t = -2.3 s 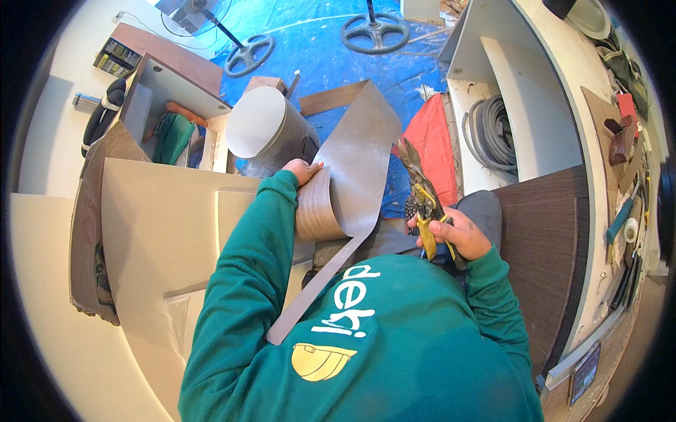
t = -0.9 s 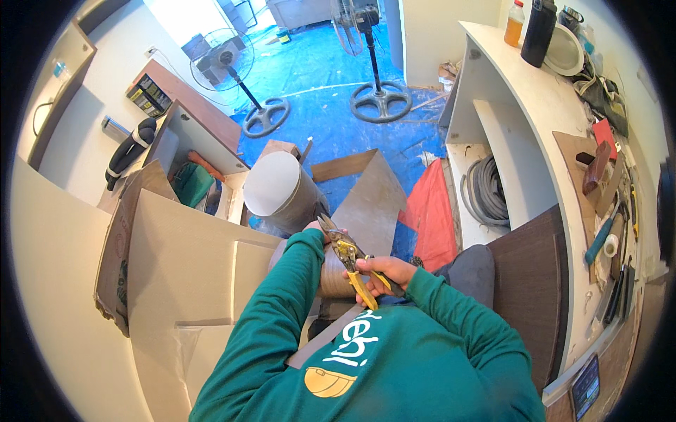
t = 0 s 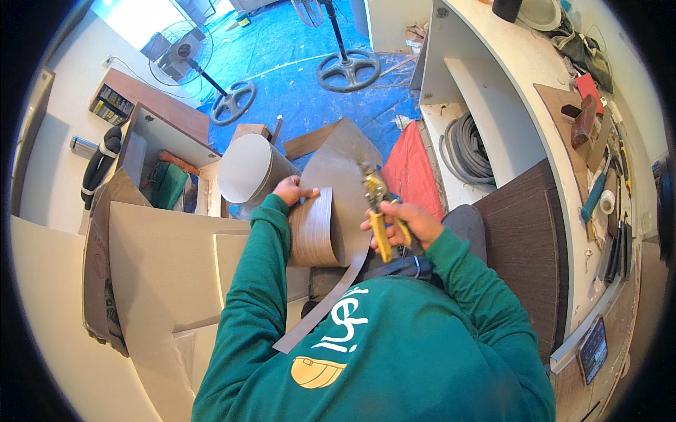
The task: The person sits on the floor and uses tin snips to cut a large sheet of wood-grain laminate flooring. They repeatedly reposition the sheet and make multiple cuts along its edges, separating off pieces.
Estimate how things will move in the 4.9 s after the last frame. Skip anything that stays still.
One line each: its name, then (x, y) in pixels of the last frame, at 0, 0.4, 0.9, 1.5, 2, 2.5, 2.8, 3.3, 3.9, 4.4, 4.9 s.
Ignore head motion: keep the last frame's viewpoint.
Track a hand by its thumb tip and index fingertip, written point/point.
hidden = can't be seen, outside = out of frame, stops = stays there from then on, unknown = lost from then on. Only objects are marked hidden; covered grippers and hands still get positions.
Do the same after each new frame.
wood-grain laminate sheet: (340, 185) (353, 117) (332, 93) (318, 125) (318, 145) (316, 149) (315, 155) (306, 163) (297, 183) (314, 200) (327, 214)
yellow-handled tin snips: (377, 200) (458, 133) (421, 205) (426, 231) (423, 235) (425, 243) (421, 244) (416, 236) (382, 249) (388, 258) (388, 256)
left hand: (317, 194)/(309, 188) (321, 116)/(308, 116) (294, 90)/(282, 91) (270, 129)/(262, 125) (275, 154)/(265, 155) (277, 167)/(264, 163) (279, 171)/(265, 169) (268, 180)/(260, 179) (283, 206)/(265, 208) (305, 220)/(290, 226) (304, 232)/(311, 232)
right hand: (383, 204)/(369, 216) (464, 160)/(446, 164) (422, 237)/(419, 235) (422, 261)/(426, 250) (420, 264)/(425, 259) (425, 272)/(432, 269) (423, 274)/(431, 272) (415, 265)/(430, 259) (385, 272)/(409, 269) (393, 283)/(420, 279) (393, 280)/(418, 278)

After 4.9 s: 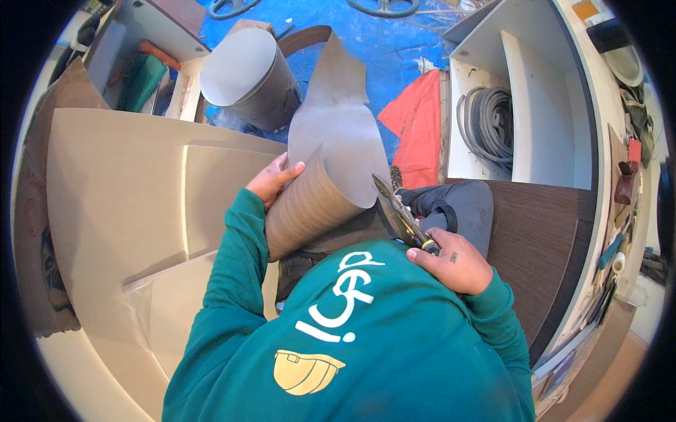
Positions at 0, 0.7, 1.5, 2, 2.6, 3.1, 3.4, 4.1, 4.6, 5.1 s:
wood-grain laminate sheet: (333, 142) (334, 160) (374, 106) (383, 113) (398, 141) (397, 124) (396, 132) stops
yellow-handled tin snips: (408, 219) (433, 218) (458, 224) (459, 223) (461, 235) (463, 226) stops
left hand: (302, 160)/(306, 159) (303, 181)/(289, 162) (330, 110)/(282, 82) (346, 135)/(296, 102) (367, 147)/(327, 124) (368, 140)/(329, 115) (367, 142)/(329, 119) stops
right hand: (412, 253)/(432, 252) (430, 254)/(440, 250) (455, 268)/(452, 248) (448, 261)/(450, 246) (454, 269)/(456, 261) (456, 260)/(453, 254) stops

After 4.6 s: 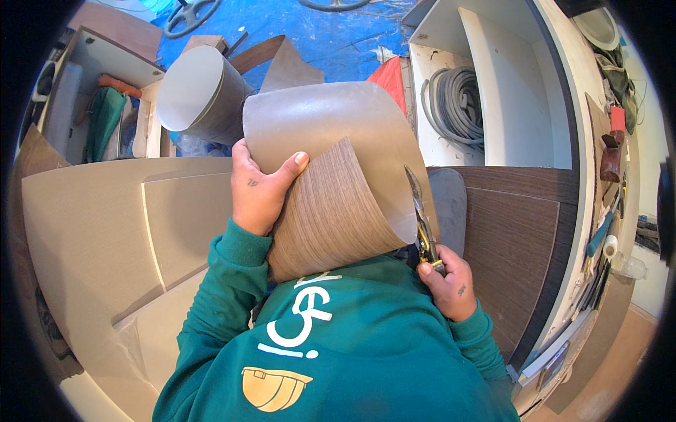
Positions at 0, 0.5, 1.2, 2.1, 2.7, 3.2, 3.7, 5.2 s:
wood-grain laminate sheet: (333, 135) (332, 136) (330, 137) (323, 141) (323, 135) (322, 137) stops
left hand: (303, 154)/(266, 135) (301, 156)/(265, 138) (299, 157)/(263, 139) (293, 161)/(260, 144) (293, 157)/(259, 140) (290, 159)/(257, 141) stops
right hand: (419, 267)/(424, 256) (418, 267)/(422, 257) (416, 268)/(422, 257) (413, 264)/(416, 254) (413, 262)/(418, 250) stops

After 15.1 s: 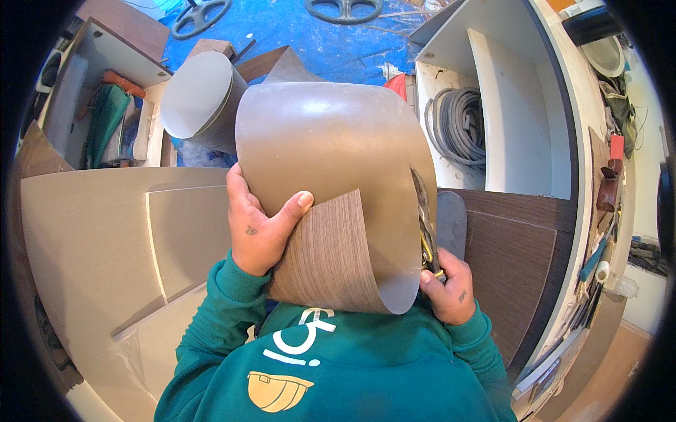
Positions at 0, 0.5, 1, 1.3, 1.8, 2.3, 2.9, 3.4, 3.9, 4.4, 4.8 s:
wood-grain laminate sheet: (332, 162) (333, 163) (333, 163) (334, 162) (334, 161) (339, 158) (334, 149) (311, 163) (306, 192) (307, 185) (304, 154)
yellow-handled tin snips: (427, 233) (427, 232) (427, 231) (427, 232) (423, 235) (426, 233) (423, 220) (413, 227) (410, 243) (411, 240) (420, 221)
left hand: (308, 194)/(261, 154) (310, 193)/(263, 152) (312, 194)/(263, 152) (312, 194)/(264, 153) (302, 191)/(262, 152) (299, 182)/(269, 151) (295, 159)/(261, 130) (265, 198)/(238, 171) (225, 201)/(243, 189) (208, 162)/(224, 132) (185, 122)/(204, 81)
right hand: (418, 274)/(422, 265) (418, 273)/(422, 267) (417, 271)/(418, 260) (417, 271)/(417, 261) (415, 276)/(414, 264) (439, 273)/(411, 259) (428, 253)/(416, 240) (419, 268)/(421, 235) (416, 287)/(417, 250) (416, 282)/(406, 254) (427, 272)/(405, 229)

